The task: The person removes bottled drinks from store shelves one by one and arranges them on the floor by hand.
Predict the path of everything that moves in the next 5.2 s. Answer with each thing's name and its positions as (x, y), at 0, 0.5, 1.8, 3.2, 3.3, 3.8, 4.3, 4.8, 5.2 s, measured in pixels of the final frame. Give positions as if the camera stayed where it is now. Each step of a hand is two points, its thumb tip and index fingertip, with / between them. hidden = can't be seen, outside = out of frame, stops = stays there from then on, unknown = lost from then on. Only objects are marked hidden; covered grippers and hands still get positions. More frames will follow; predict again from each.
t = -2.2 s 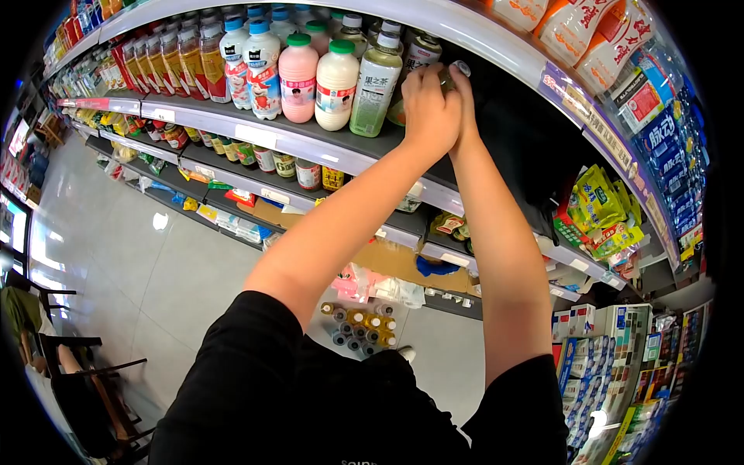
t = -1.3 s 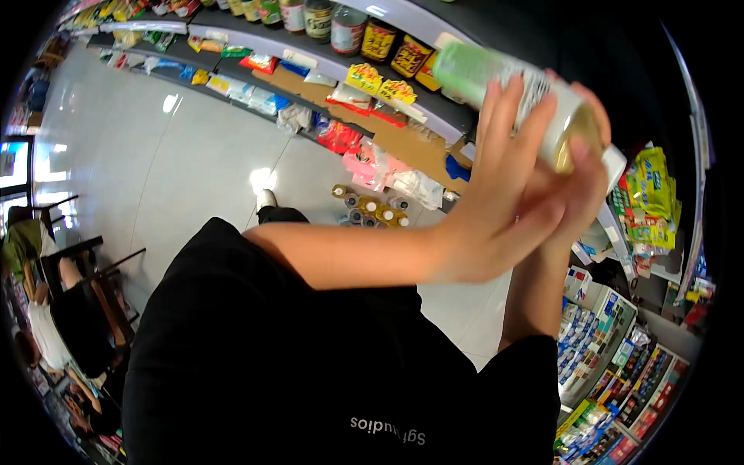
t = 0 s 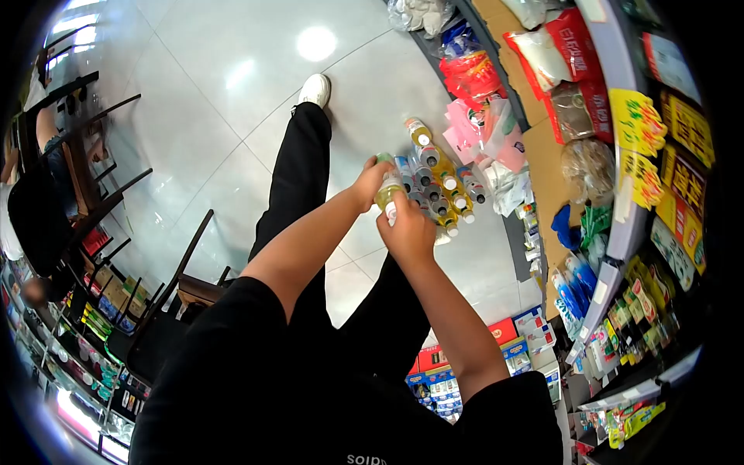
green-label tea bottle: (388, 188) (398, 150) (400, 142) stops
left hand: (392, 166)/(381, 157) (395, 147)/(400, 150) (412, 156)/(418, 160) unknown
right hand: (386, 215)/(395, 201) (398, 162)/(403, 152) (407, 166)/(415, 158) unknown

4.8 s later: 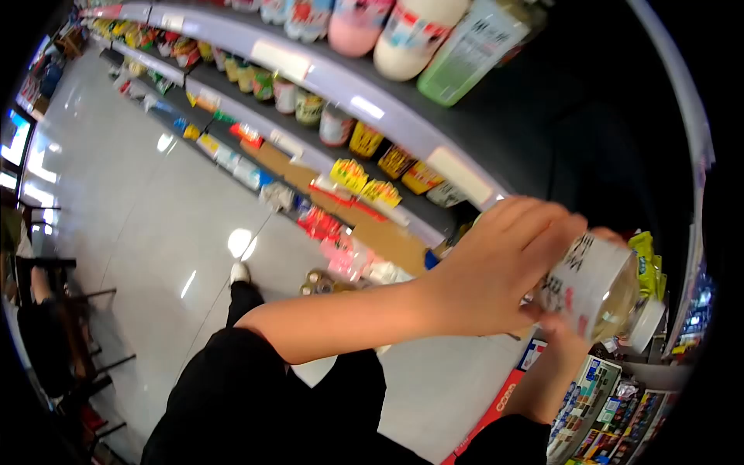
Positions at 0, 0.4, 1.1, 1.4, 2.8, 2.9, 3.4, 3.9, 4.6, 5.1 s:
pink-label tea bottle: (581, 282) (367, 337) (293, 311) (296, 302) stops
left hand: (543, 303)/(583, 224) (356, 354)/(359, 318) (295, 325)/(289, 313) (291, 310)/(293, 308) (305, 296)/(308, 298) (310, 290)/(314, 291) (390, 261)/(396, 245) (541, 101)/(541, 83) (530, 90)/(515, 67) (534, 94)/(510, 59)
right hand: (532, 330)/(609, 235) (384, 339)/(396, 327) (290, 320)/(300, 314) (296, 312)/(305, 306) (301, 304)/(302, 302) (308, 298)/(304, 294) (383, 264)/(381, 260) (543, 61)/(556, 48) (523, 16)/(547, 1) (522, 2)/outside

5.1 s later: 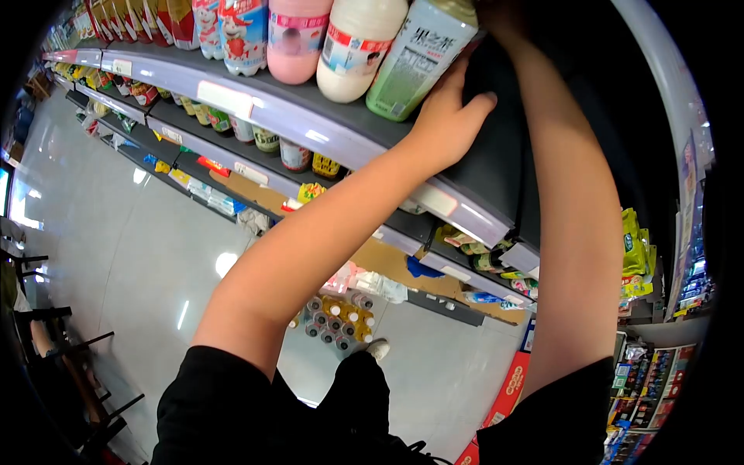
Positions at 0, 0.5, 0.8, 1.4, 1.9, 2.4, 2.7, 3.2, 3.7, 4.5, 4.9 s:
pink-label tea bottle: hidden (489, 28) (493, 35) (581, 149) (373, 360) (264, 354) (253, 362) (275, 366) (285, 333) stops
left hand: (490, 96)/(462, 58) (501, 73)/(460, 22) (493, 62)/(477, 28) (541, 162)/(572, 107) (360, 375)/(371, 338) (276, 366)/(276, 342) (251, 376)/(258, 346) (263, 364)/(265, 365) (279, 340)/(280, 341) (285, 333)/(288, 334) (287, 335)/(289, 334)
right hand: outside (479, 16)/outside (493, 31)/(519, 7) (580, 170)/(625, 136) (378, 361)/(389, 336) (259, 362)/(270, 352) (251, 373)/(267, 372) (268, 373)/(278, 378) (281, 343)/(288, 344) (285, 334)/(292, 334) (287, 335)/(293, 335)

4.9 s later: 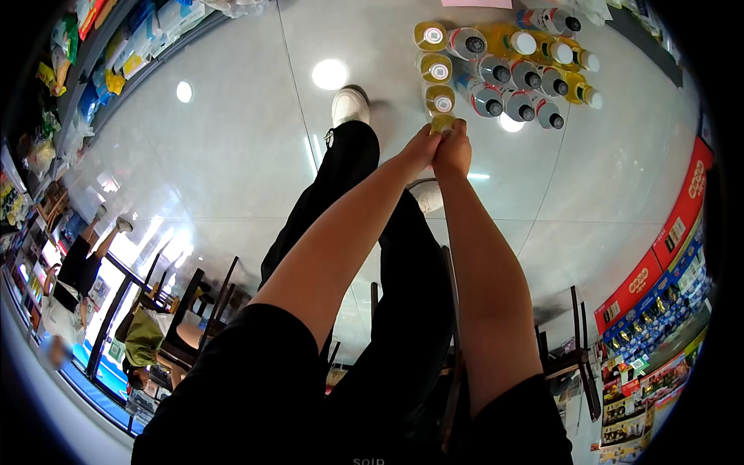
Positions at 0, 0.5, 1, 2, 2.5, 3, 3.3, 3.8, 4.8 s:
pink-label tea bottle: (442, 122) (445, 139) (445, 139) (445, 139) (445, 139) (445, 139) (445, 139) (445, 139) hidden
left hand: (441, 133)/(444, 128) (399, 218)/(395, 205) outside unknown
right hand: (441, 133)/(452, 126) (454, 227)/(473, 199) (570, 460)/(602, 426) unknown

